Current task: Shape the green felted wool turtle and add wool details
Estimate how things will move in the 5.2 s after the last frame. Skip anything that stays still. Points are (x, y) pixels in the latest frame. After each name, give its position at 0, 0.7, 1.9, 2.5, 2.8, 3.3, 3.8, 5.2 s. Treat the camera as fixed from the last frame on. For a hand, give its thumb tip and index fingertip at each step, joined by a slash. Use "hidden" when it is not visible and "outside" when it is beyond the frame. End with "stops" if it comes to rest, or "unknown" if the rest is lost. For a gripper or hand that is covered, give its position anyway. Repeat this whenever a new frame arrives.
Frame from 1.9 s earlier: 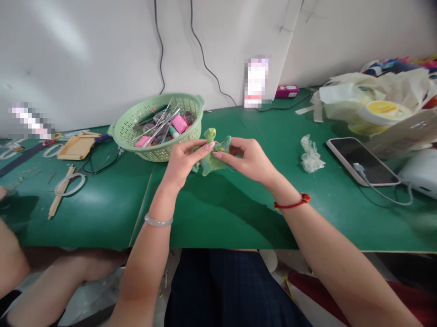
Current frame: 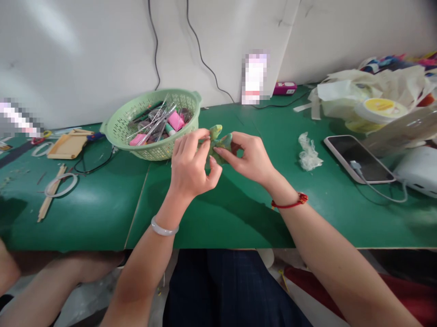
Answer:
green felted wool turtle: (218, 146) (214, 157) (217, 154) (215, 154) (216, 154) (217, 154) (216, 156) (214, 162)
left hand: (218, 159)/(217, 145) (210, 129)/(216, 141) (220, 142)/(214, 144) (216, 135)/(214, 138) (217, 138)/(214, 136) (220, 144)/(214, 139) (219, 141)/(211, 148) (193, 123)/(206, 131)
right hand: (216, 149)/(236, 154) (208, 156)/(221, 159) (210, 153)/(224, 155) (208, 155)/(226, 157) (209, 151)/(238, 155) (210, 151)/(236, 156) (209, 151)/(231, 159) (209, 156)/(236, 160)

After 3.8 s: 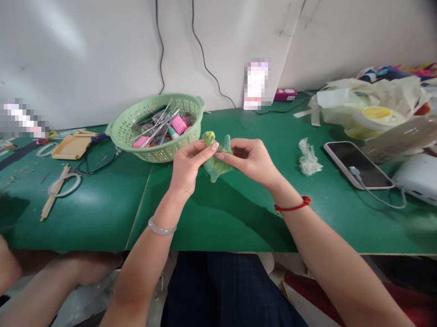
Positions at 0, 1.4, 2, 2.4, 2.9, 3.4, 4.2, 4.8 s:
green felted wool turtle: (218, 160) (216, 165) (219, 164) (218, 163) (218, 160) (218, 161) (218, 159) (227, 162)
left hand: (222, 145)/(213, 151) (197, 128)/(208, 135) (215, 144)/(211, 138) (214, 145)/(211, 132) (221, 145)/(213, 135) (220, 147)/(212, 134) (212, 137)/(207, 148) (209, 145)/(216, 146)
right hand: (212, 155)/(233, 162) (211, 160)/(237, 163) (214, 153)/(234, 161) (213, 151)/(231, 162) (215, 150)/(229, 159) (214, 148)/(233, 160) (213, 146)/(239, 157) (222, 145)/(226, 158)

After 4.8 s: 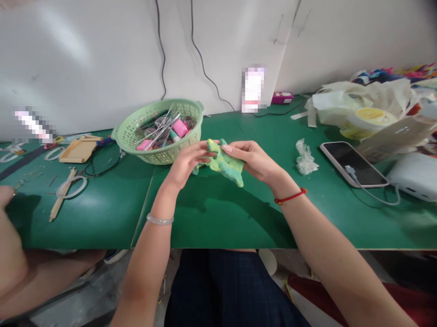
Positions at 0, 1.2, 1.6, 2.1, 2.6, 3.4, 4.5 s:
green felted wool turtle: (227, 163) (221, 146) (226, 145) (223, 154) (229, 146) (222, 152) (221, 149)
left hand: (210, 147)/(216, 147) (218, 149)/(207, 142) (206, 143)/(206, 139) (201, 156)/(209, 148) (223, 163)/(221, 140) (212, 155)/(216, 147) (206, 154)/(216, 143)
right hand: (222, 146)/(226, 159) (214, 159)/(216, 152) (218, 157)/(219, 147) (232, 152)/(216, 148) (220, 152)/(219, 142) (221, 155)/(217, 154) (224, 158)/(222, 151)

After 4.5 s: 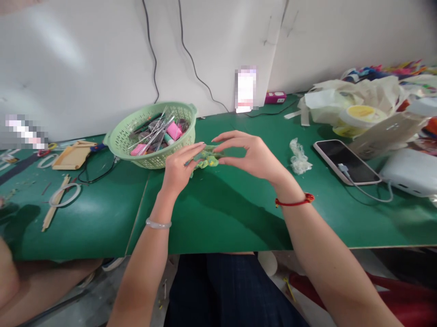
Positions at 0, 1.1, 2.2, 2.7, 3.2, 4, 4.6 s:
green felted wool turtle: (213, 152) (218, 141) (213, 146) stops
left hand: (199, 157)/(208, 146) (210, 149)/(205, 159) (203, 152)/(200, 151) (203, 151)/(200, 153) (201, 148)/(200, 152) (199, 148)/(202, 151) (201, 147)/(201, 156)
right hand: (216, 161)/(214, 153) (218, 138)/(228, 134) (208, 148)/(221, 142) (205, 152)/(218, 144) (206, 149)/(219, 143) stops

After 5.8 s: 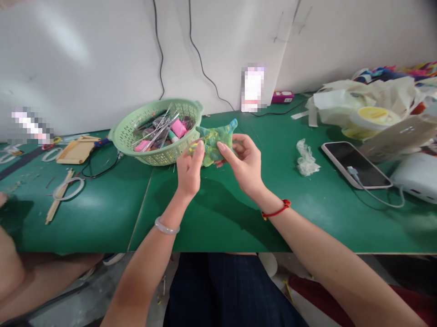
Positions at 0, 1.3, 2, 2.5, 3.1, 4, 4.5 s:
left hand: (202, 143)/(209, 153) (199, 141)/(196, 141) (199, 138)/(195, 153) (190, 134)/(195, 152) (191, 132)/(194, 151) (199, 134)/(194, 154) (207, 140)/(202, 146)

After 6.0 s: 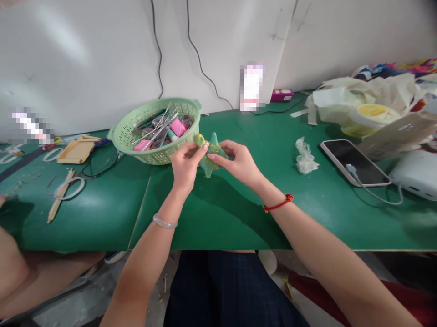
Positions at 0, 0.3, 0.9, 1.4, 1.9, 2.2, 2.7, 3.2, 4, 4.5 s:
left hand: (211, 144)/(206, 144) (210, 143)/(205, 144) (199, 136)/(198, 141) (199, 136)/(197, 150) (197, 136)/(196, 148) (189, 131)/(199, 140) (195, 133)/(194, 147) (190, 136)/(198, 133) (200, 144)/(200, 143) (200, 136)/(211, 141)
right hand: (202, 157)/(212, 155) (202, 157)/(212, 154) (204, 156)/(213, 155) (204, 158)/(211, 159) (205, 158)/(211, 157) (205, 153)/(215, 154) (203, 157)/(213, 157) (211, 152)/(213, 156) stops

